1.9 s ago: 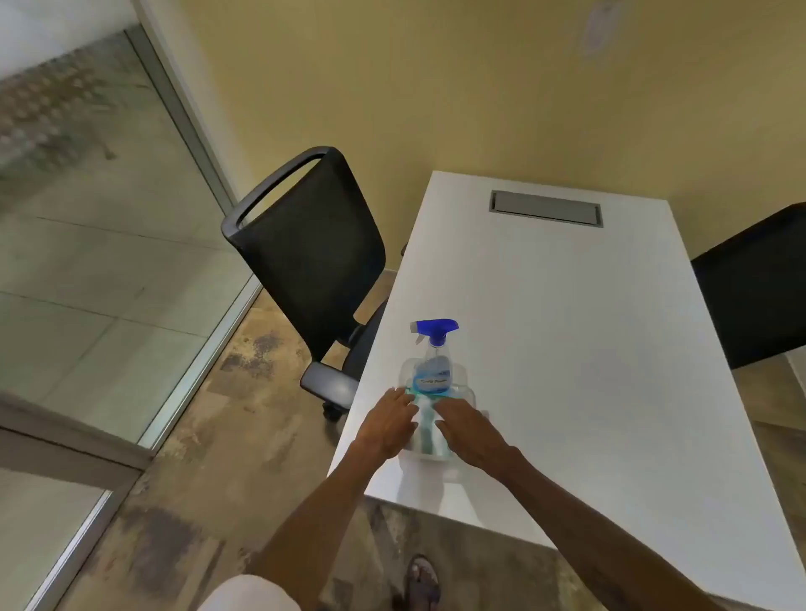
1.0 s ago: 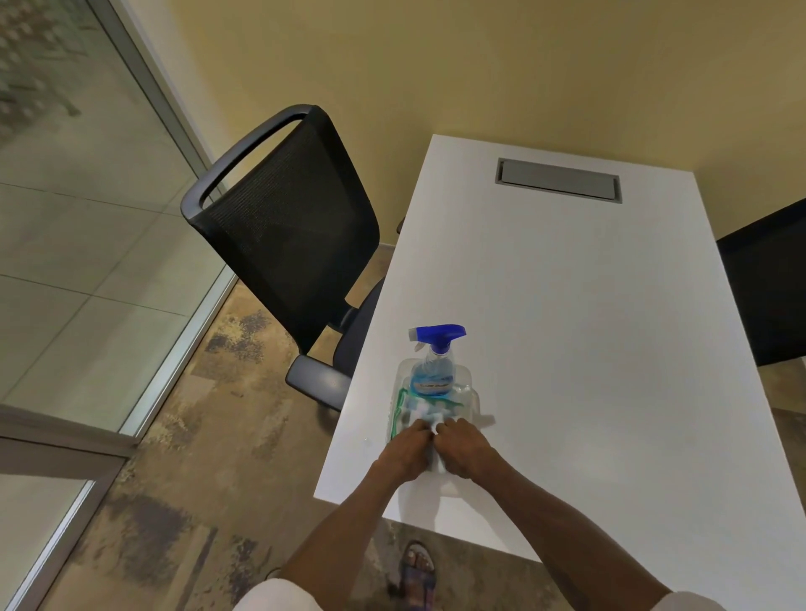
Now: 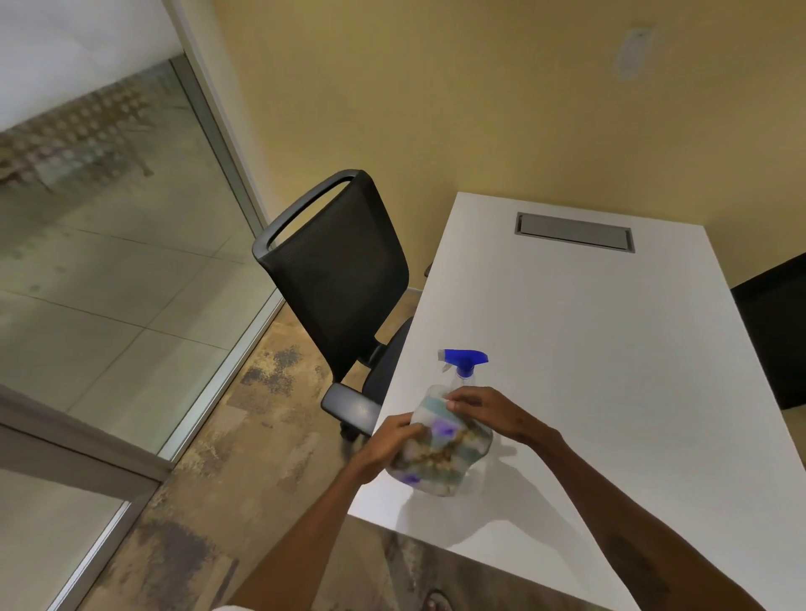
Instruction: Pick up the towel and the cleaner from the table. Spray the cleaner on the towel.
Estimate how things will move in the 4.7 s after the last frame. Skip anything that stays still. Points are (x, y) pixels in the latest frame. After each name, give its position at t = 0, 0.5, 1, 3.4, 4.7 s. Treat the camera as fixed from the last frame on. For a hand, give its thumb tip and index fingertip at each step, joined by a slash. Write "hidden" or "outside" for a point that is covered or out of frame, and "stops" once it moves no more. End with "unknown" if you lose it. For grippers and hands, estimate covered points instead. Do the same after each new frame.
green and white striped towel: (440, 443) (423, 470) (390, 457) (319, 397) (306, 390)
spray bottle with blue trigger: (460, 379) (460, 379) (456, 397) (391, 492) (384, 492)
left hand: (427, 430)/(433, 428) (420, 460)/(419, 453) (386, 455)/(386, 446) (311, 400)/(308, 380) (293, 399)/(295, 376)
right hand: (449, 403)/(444, 402) (439, 410)/(436, 422) (452, 388)/(467, 370) (343, 411)/(348, 426) (324, 410)/(334, 411)

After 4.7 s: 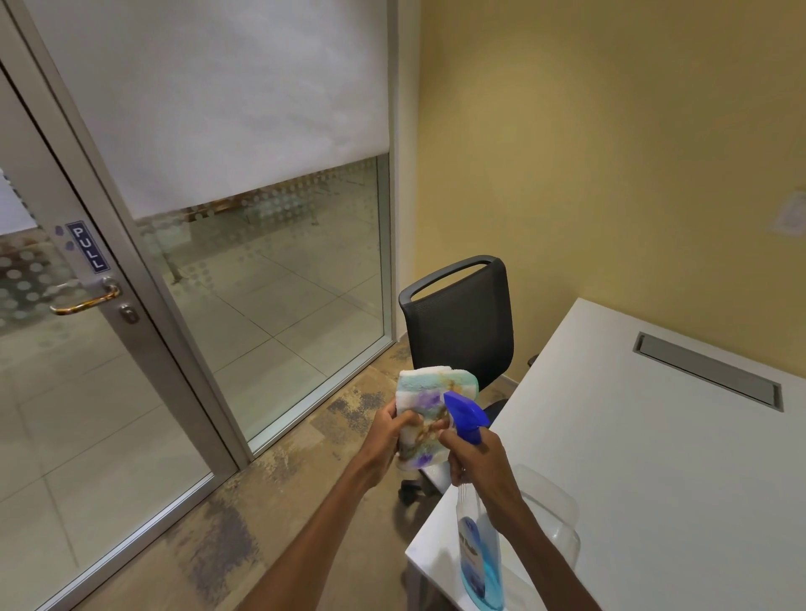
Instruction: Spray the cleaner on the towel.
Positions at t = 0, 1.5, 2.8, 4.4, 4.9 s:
green and white striped towel: (431, 411) (421, 382) (440, 378) hidden (499, 506)
spray bottle with blue trigger: (476, 519) (501, 521) (513, 522) (555, 497) (552, 484)
left hand: (422, 413)/(424, 397) (398, 382)/(404, 372) (418, 373)/(424, 367) unknown
right hand: (443, 430)/(450, 435) (464, 438)/(473, 457) (473, 441)/(483, 460) (545, 478)/(550, 455) (553, 472)/(550, 455)

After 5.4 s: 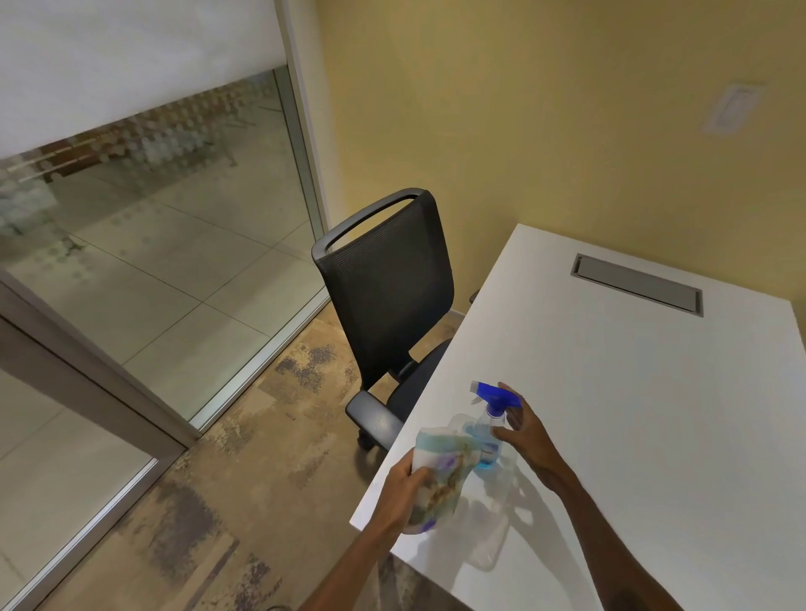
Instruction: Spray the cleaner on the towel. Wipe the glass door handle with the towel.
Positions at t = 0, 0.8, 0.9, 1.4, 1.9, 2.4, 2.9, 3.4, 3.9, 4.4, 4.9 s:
green and white striped towel: (441, 475) (379, 457) (363, 452) (189, 448) outside outside outside outside outside outside outside
left hand: (443, 464)/(437, 456) (365, 453)/(384, 438) (343, 448)/(359, 433) (167, 449)/(193, 424) outside outside outside outside outside outside outside
right hand: (489, 432)/(497, 394) (399, 446)/(379, 404) (376, 442)/(355, 405) (202, 427)/(197, 394) outside/(8, 348) outside outside outside outside outside outside

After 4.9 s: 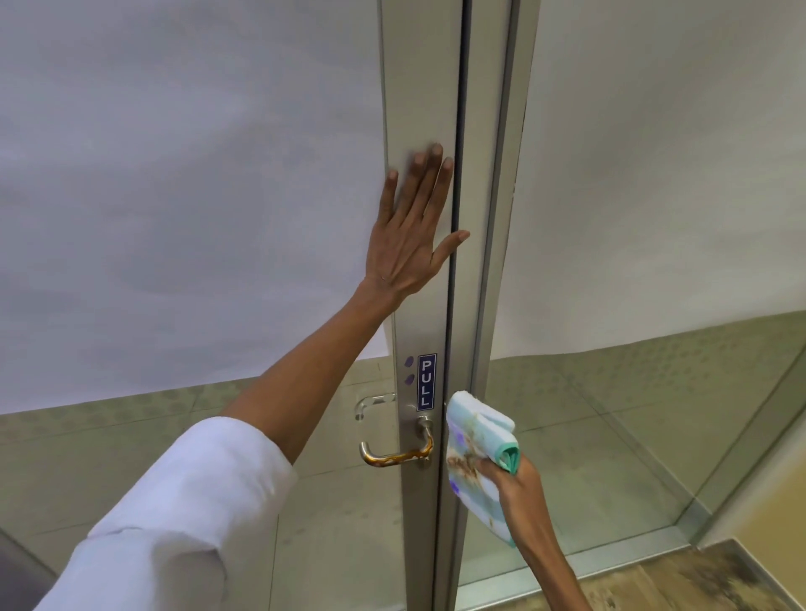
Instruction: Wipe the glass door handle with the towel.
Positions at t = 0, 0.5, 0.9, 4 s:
green and white striped towel: (480, 459) (438, 381) (426, 379) (421, 469)
left hand: (467, 222)/(437, 159) (469, 230)/(441, 167) (471, 231)/(440, 167) (477, 240)/(463, 188)
right hand: (474, 462)/(475, 444) (429, 404)/(457, 361) (415, 404)/(416, 348) (420, 503)/(399, 464)

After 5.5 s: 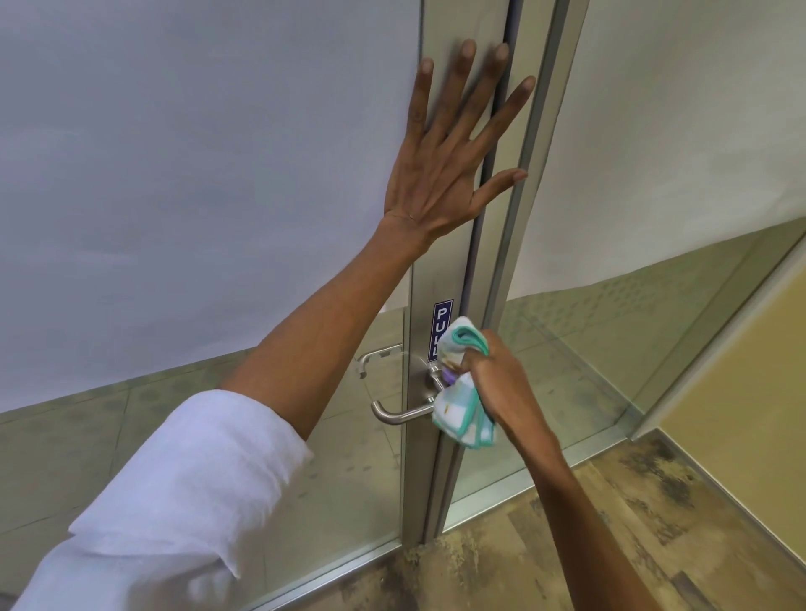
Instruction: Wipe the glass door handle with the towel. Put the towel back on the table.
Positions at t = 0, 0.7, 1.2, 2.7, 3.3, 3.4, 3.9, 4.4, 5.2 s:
green and white striped towel: (462, 385) (471, 390) (505, 433) outside hidden hidden hidden hidden hidden
left hand: (531, 163)/(510, 78) (528, 174)/(515, 94) (404, 298)/(455, 290) outside unknown
right hand: (458, 352)/(454, 348) (489, 375)/(473, 361) (530, 416)/(502, 405) outside unknown

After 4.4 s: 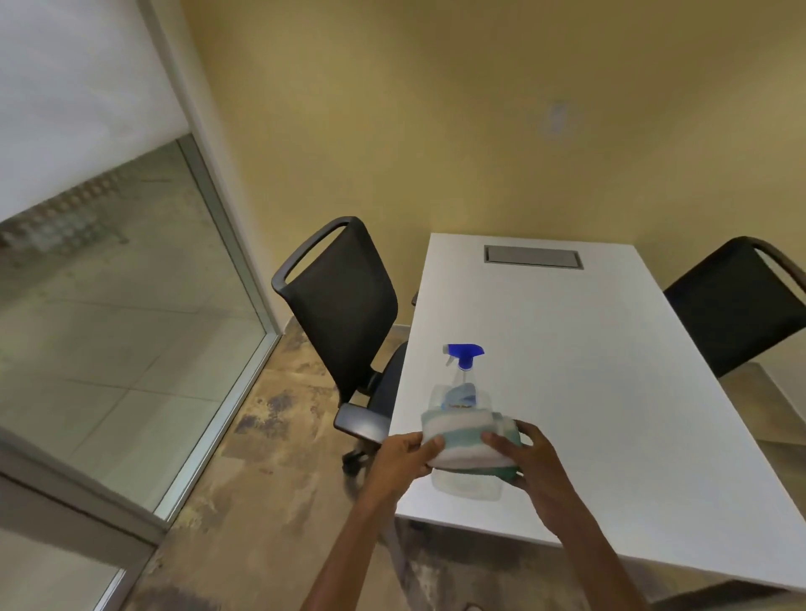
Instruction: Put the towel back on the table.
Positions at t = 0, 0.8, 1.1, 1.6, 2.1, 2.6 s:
green and white striped towel: (469, 442) (470, 425) (464, 431) stops
left hand: (439, 437)/(439, 438) (450, 420)/(439, 427) (448, 425)/(441, 421) (459, 436)/(449, 434) stops
right hand: (484, 437)/(497, 420) (483, 426)/(499, 423) (475, 435)/(486, 424) (474, 438)/(474, 438) (468, 449)/(469, 438) (461, 443)/(466, 438)

